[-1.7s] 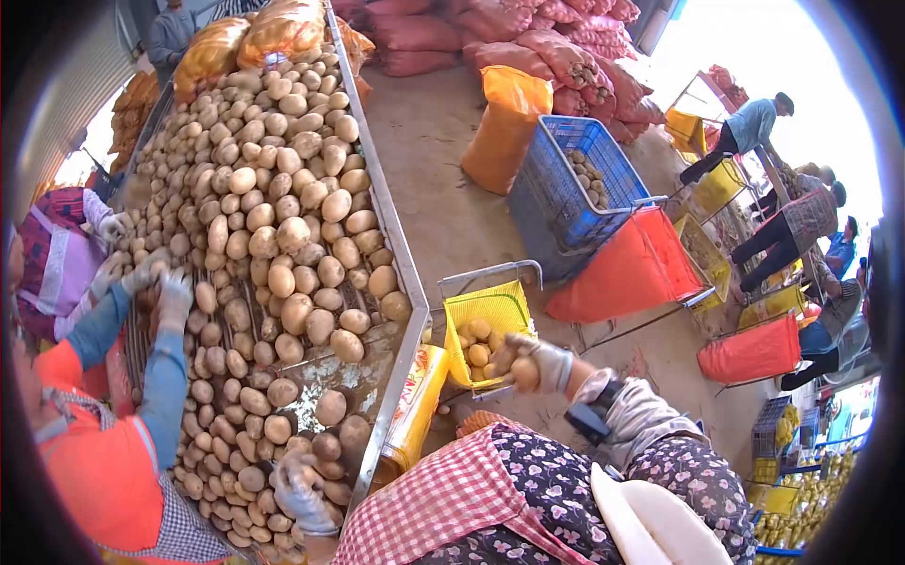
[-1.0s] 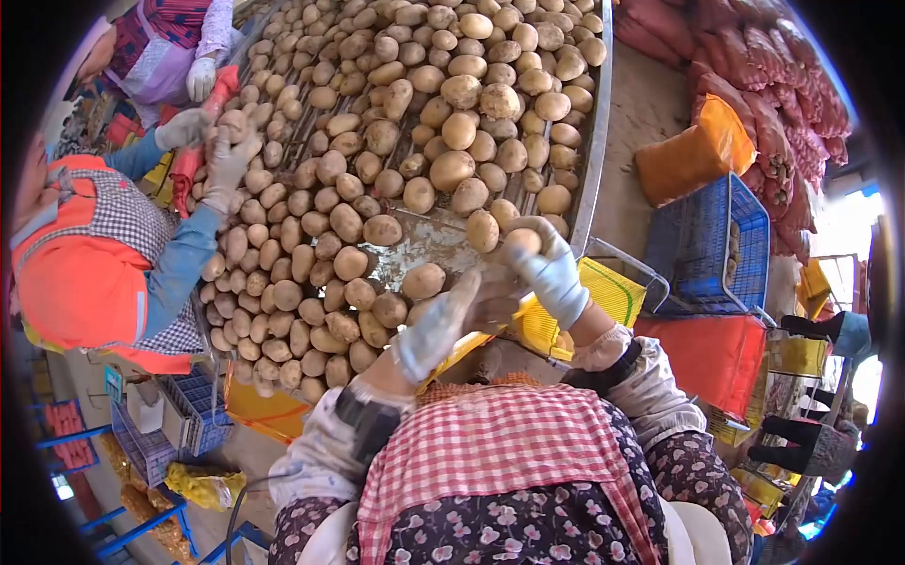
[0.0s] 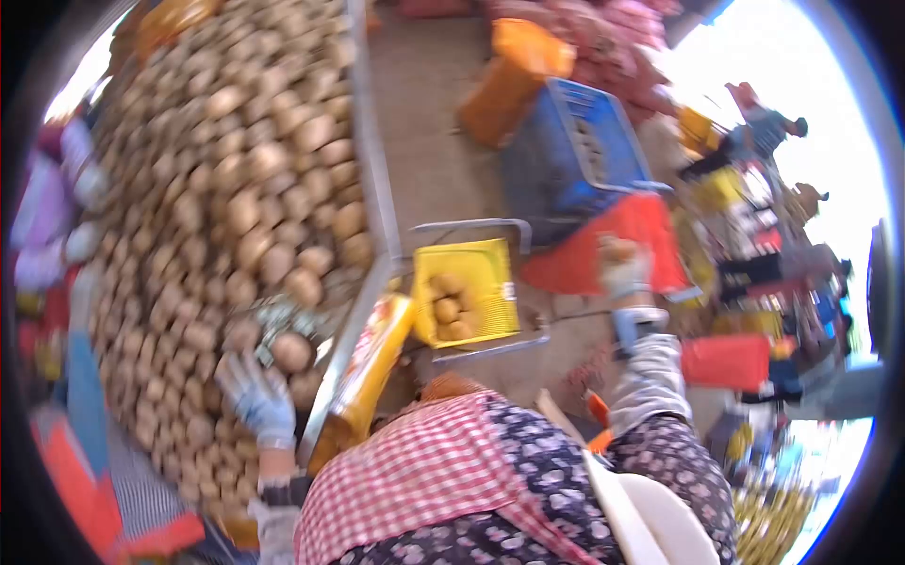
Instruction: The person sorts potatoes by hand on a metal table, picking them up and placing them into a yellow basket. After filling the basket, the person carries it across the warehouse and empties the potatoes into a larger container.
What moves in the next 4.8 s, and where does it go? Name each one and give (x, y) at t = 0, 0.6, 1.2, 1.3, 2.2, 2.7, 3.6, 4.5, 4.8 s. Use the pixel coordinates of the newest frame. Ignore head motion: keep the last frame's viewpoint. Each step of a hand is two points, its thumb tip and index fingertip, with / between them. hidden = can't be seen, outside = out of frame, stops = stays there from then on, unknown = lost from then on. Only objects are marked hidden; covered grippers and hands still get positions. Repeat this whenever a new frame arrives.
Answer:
left hand: (271, 373)/(244, 350) (251, 450)/(207, 449) (262, 473)/(221, 465) (257, 476)/(219, 469) (226, 482)/(213, 477) (224, 466)/(213, 463) (221, 470)/(201, 457) (187, 450)/(170, 434) (156, 424)/(137, 419)
right hand: (618, 238)/(606, 237) (309, 383)/(262, 347) (274, 439)/(246, 422) (264, 432)/(243, 417) (231, 430)/(219, 412) (198, 392)/(203, 392) (245, 382)/(238, 374) (184, 387)/(179, 373) (168, 389)/(162, 374)

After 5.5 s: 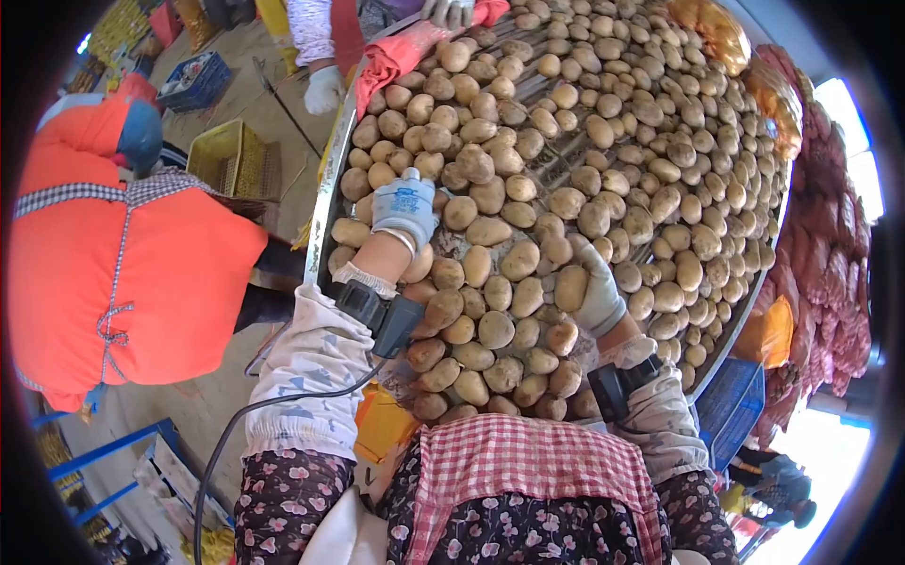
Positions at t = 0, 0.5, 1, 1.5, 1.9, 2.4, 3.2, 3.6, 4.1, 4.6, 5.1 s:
handful of potatoes: (570, 288) (578, 309) (575, 319) (578, 319) (591, 306) (576, 312) (574, 321) (576, 322) (593, 335) (645, 389) (712, 481)
left hand: (434, 214)/(423, 192) (445, 236)/(441, 215) (554, 278)/(542, 247) (539, 218)/(528, 204) (501, 211)/(483, 181) (407, 170)/(402, 145) (476, 212)/(484, 197) (460, 142)/(462, 137) (488, 251)/(479, 212) (666, 420)/(694, 364) (694, 406)/(704, 380)
right hand: (579, 235)/(540, 251) (609, 263)/(569, 260) (607, 268)/(569, 257) (619, 284)/(583, 273) (631, 289)/(590, 270) (610, 297)/(570, 266) (610, 290)/(552, 286) (617, 286)/(563, 277) (637, 301)/(592, 285) (673, 368)/(654, 360) (712, 485)/(715, 467)

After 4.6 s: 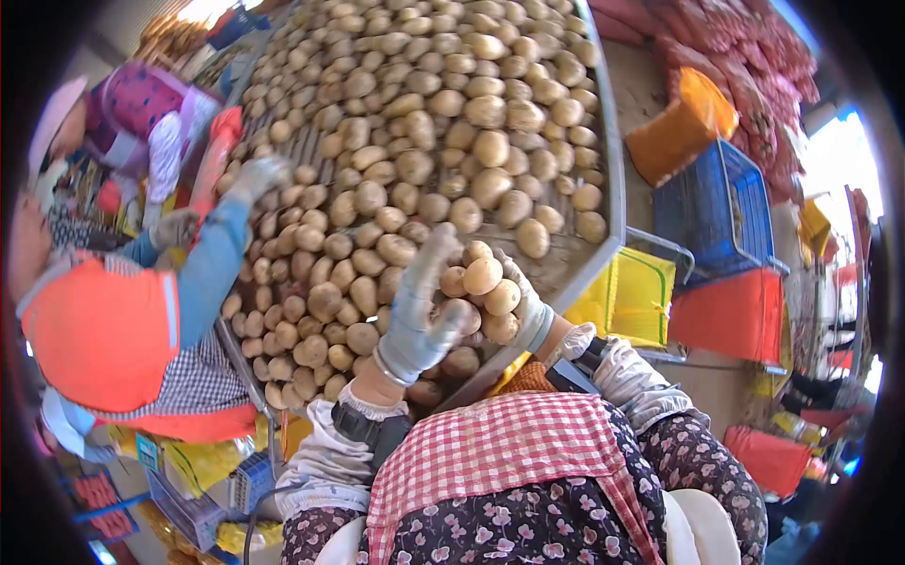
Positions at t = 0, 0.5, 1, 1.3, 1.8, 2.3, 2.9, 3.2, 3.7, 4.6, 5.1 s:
handful of potatoes: (482, 290) (729, 294) hidden hidden hidden hidden hidden hidden hidden hidden hidden
handful of potatoes: hidden hidden hidden hidden hidden hidden (409, 304) (387, 287) (441, 286) (449, 262) (456, 272)
left hand: (474, 310)/(450, 237) (590, 252)/(580, 218) (572, 266)/(560, 236) (439, 328)/(389, 308) (396, 342)/(364, 318) (337, 305)/(301, 289) (264, 294)/(250, 282) (344, 315)/(319, 288) (329, 273)/(300, 246) (309, 271)/(297, 264) (289, 280)/(271, 266)
right hand: (500, 246)/(460, 260) (731, 299)/(722, 277) (775, 318)/(760, 308) (675, 247)/(678, 229) (439, 340)/(407, 299) (426, 312)/(402, 277) (414, 292)/(397, 265) (369, 258)/(357, 259) (424, 260)/(411, 268) (450, 223)/(423, 249) (460, 227)/(427, 255)

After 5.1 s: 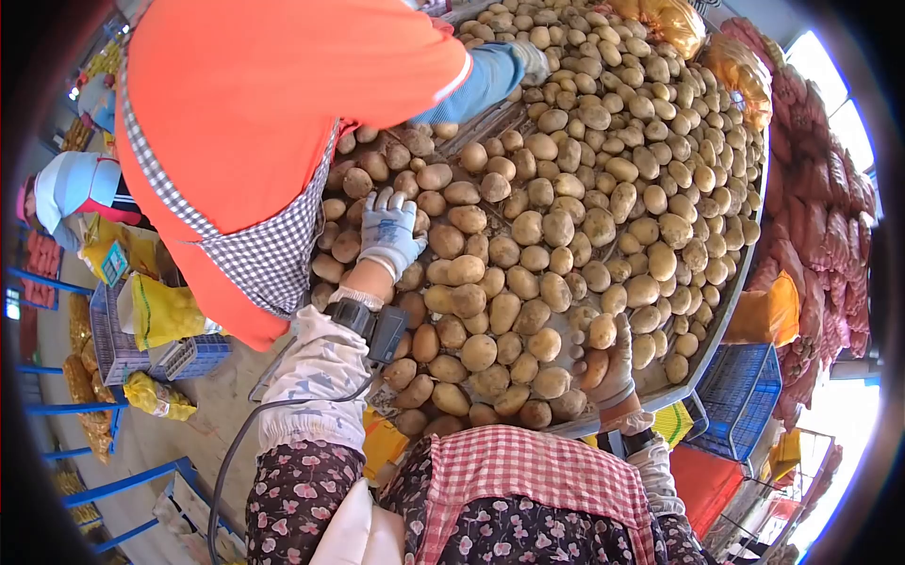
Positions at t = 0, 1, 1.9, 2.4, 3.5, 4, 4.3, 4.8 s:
handful of potatoes: (597, 349) (589, 353) (587, 352) (586, 352) (659, 396) (683, 403) (674, 398) (693, 417)
handful of small potatoes: hidden hidden hidden hidden (623, 375) (663, 383) (663, 378) (692, 397)
left hand: (422, 235)/(413, 207) (463, 229)/(458, 203) (422, 174)/(414, 156) (529, 273)/(531, 250) (627, 364)/(630, 364) (663, 366)/(667, 364) (662, 363)/(668, 360) (696, 395)/(693, 380)
right hand: (623, 318)/(583, 318) (628, 318)/(577, 306) (622, 319)/(576, 311) (630, 322)/(590, 311) (684, 361)/(641, 363) (710, 382)/(688, 365) (702, 377)/(676, 362) (714, 394)/(695, 379)

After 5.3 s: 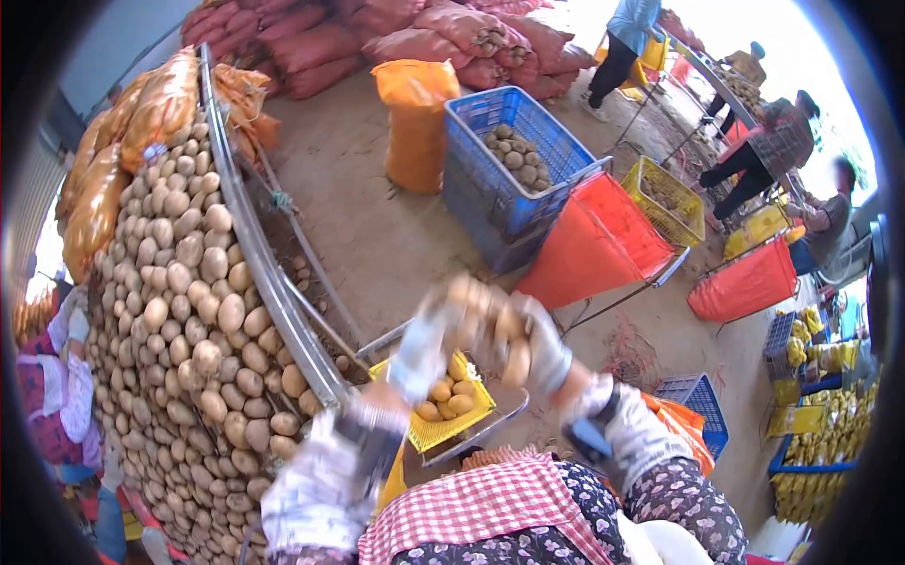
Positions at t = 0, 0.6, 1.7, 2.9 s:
handful of potatoes: (513, 343) (548, 362) hidden hidden
left hand: (455, 305)/(462, 288) (538, 333)/(538, 306) (250, 448)/(217, 442) outside
right hand: (519, 301)/(484, 305) (567, 329)/(541, 330) (602, 332)/(584, 327) (264, 495)/(236, 488)

